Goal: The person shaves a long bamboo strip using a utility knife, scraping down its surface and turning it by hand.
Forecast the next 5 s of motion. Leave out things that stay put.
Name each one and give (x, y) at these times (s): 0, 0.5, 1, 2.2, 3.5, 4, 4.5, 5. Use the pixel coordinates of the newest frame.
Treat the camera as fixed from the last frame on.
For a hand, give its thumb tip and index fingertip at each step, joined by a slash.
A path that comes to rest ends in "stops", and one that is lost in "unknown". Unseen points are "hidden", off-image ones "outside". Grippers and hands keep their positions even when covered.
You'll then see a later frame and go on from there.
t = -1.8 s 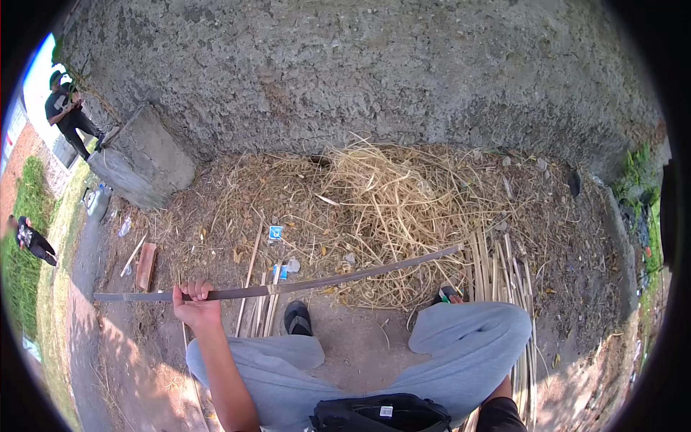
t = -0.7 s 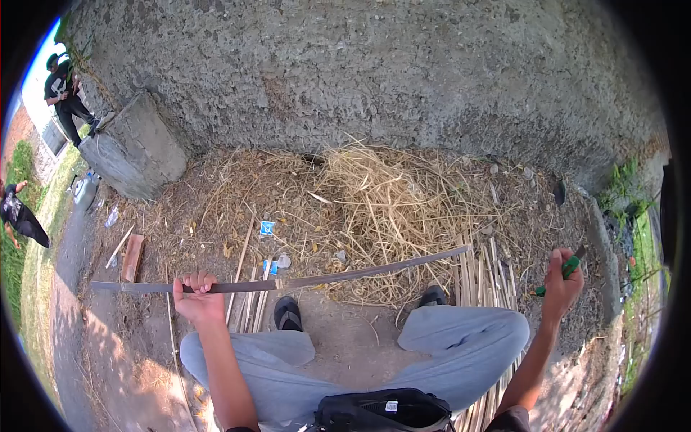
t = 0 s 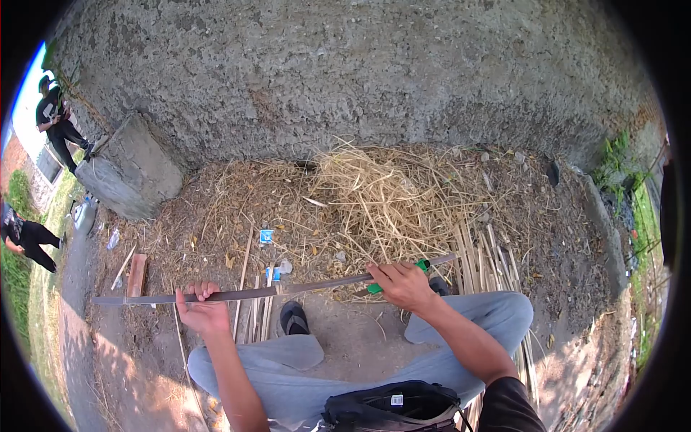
long bamboo strip: (279, 289) (297, 98) (425, 144) (448, 155) (450, 147) (446, 152) (417, 155) (381, 145)
green utility knife: (399, 276) (398, 262) (404, 262) (410, 261) (416, 257) (412, 257) (395, 262) (394, 272)
left hand: (178, 290)/(188, 293) (336, 294)/(323, 268) (373, 306)/(387, 307) (353, 317)/(364, 320) (341, 309)/(338, 311) (369, 308)/(357, 287) (359, 315)/(366, 323) (340, 324)/(348, 328)
right hand: (378, 282)/(374, 268) (382, 259)/(381, 258) (395, 248)/(382, 253) (393, 252)/(388, 252) (399, 253)/(395, 254) (398, 254)/(398, 251) (384, 267)/(395, 245) (388, 277)/(390, 253)

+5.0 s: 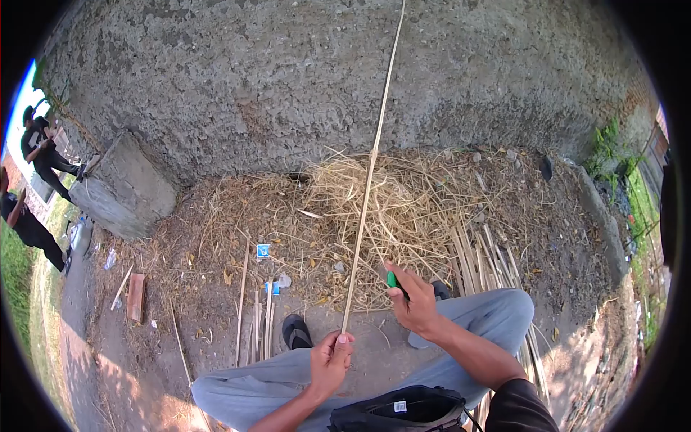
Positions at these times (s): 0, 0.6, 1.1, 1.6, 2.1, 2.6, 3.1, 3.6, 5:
long bamboo strip: (374, 154) (370, 152) (392, 169) (422, 197) (421, 239) (440, 231) (474, 230) (472, 240) (451, 228)
green utility knife: (394, 282) (372, 321) (375, 320) (466, 229) (446, 241) (474, 230) (514, 220) (519, 224) (492, 230)
left hand: (344, 336)/(352, 340) (340, 337)/(349, 340) (347, 341)/(347, 341) (315, 341)/(306, 339) (254, 378)/(250, 386) (273, 354)/(274, 357) (314, 325)/(322, 318) (332, 330)/(326, 312) (245, 273)/(225, 251)
right hand: (388, 287)/(389, 264) (369, 327)/(369, 310) (370, 326)/(368, 309) (466, 207)/(449, 202) (428, 230)/(428, 223) (465, 212)/(465, 205) (509, 196)/(511, 189) (520, 197)/(521, 192) (494, 209)/(494, 206)

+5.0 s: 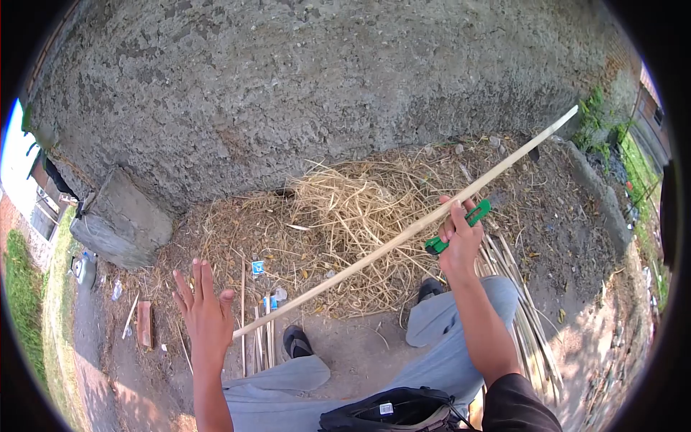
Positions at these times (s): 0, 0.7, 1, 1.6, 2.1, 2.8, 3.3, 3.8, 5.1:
long bamboo strip: (416, 228) (327, 276) (313, 308) (323, 321) (324, 320) (325, 321) (326, 313) (352, 336) (322, 321)
green utility knife: (459, 225) (388, 257) (342, 309) (336, 322) (341, 325) (336, 327) (339, 316) (405, 242) (333, 329)
left hand: (225, 289)/(206, 272) (300, 306)/(307, 313) (304, 324)/(323, 330) (316, 332)/(330, 339) (316, 337)/(330, 342) (318, 338)/(332, 345) (318, 342)/(331, 349) (331, 366)/(345, 373) (315, 341)/(327, 348)
right hand: (457, 203)/(459, 199) (367, 263)/(371, 245) (347, 314)/(342, 288) (335, 328)/(334, 316) (340, 331)/(341, 317) (333, 334)/(335, 321) (337, 322)/(341, 309) (399, 243)/(405, 241) (332, 335)/(335, 324)

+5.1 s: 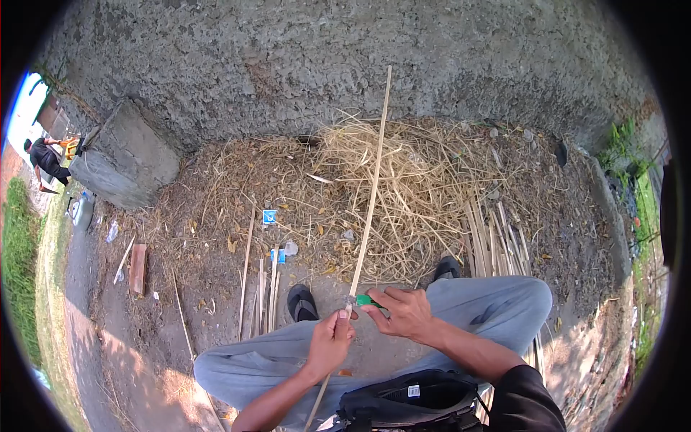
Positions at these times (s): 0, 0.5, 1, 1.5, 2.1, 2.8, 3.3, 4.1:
long bamboo strip: (354, 289) (353, 290) (366, 304) (351, 292) (352, 293) (354, 291) (354, 292) (358, 302)
green utility knife: (368, 301) (369, 298) (413, 260) (368, 304) (367, 305) (370, 298) (372, 291) (381, 292)
left hand: (344, 313)/(355, 321) (345, 312)/(358, 321) (354, 324)/(366, 332) (343, 311)/(356, 314) (345, 313)/(358, 313) (346, 314)/(359, 318) (351, 320)/(362, 325) (351, 331)/(355, 337)
right hand: (367, 307)/(371, 296) (367, 303)/(372, 292) (408, 261)/(412, 252) (369, 312)/(369, 301) (370, 314)/(370, 301) (373, 307)/(374, 294) (380, 289)/(383, 278) (383, 300)/(386, 292)

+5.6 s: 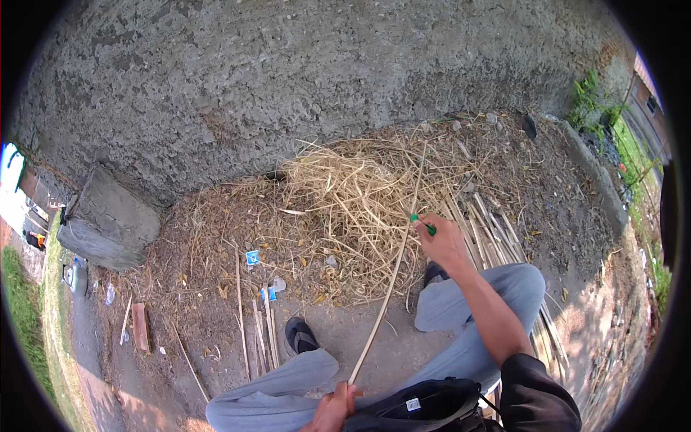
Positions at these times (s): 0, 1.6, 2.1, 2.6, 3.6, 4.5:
long bamboo strip: (364, 354) (330, 379) hidden hidden (331, 325) (333, 324)
green utility knife: (421, 222) (386, 252) hidden hidden (356, 321) (351, 304)
left hand: (348, 381)/(349, 390) (318, 429)/(315, 428) unknown
right hand: (409, 234)/(414, 233) (387, 252)/(393, 250) unknown

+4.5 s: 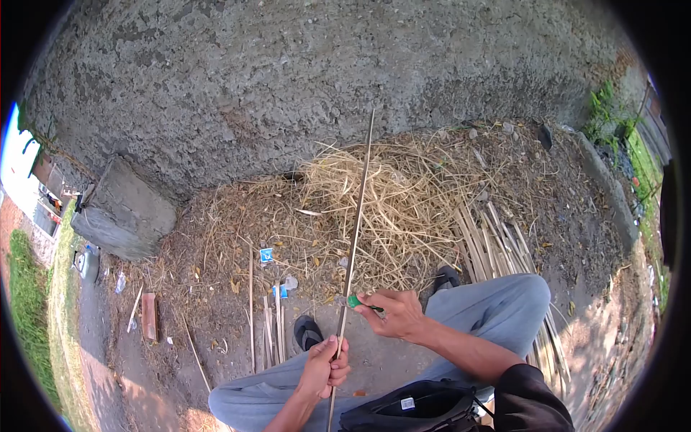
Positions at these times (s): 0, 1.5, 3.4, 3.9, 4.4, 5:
long bamboo strip: (342, 322) (343, 367) hidden (315, 380) (341, 316) (342, 319)
green utility knife: (361, 303) (408, 242) hidden (395, 255) (369, 304) (356, 325)
left hand: (332, 335)/(345, 349) (320, 401)/(328, 415) unknown
right hand: (359, 309)/(362, 300) (405, 244)/(410, 244) unknown

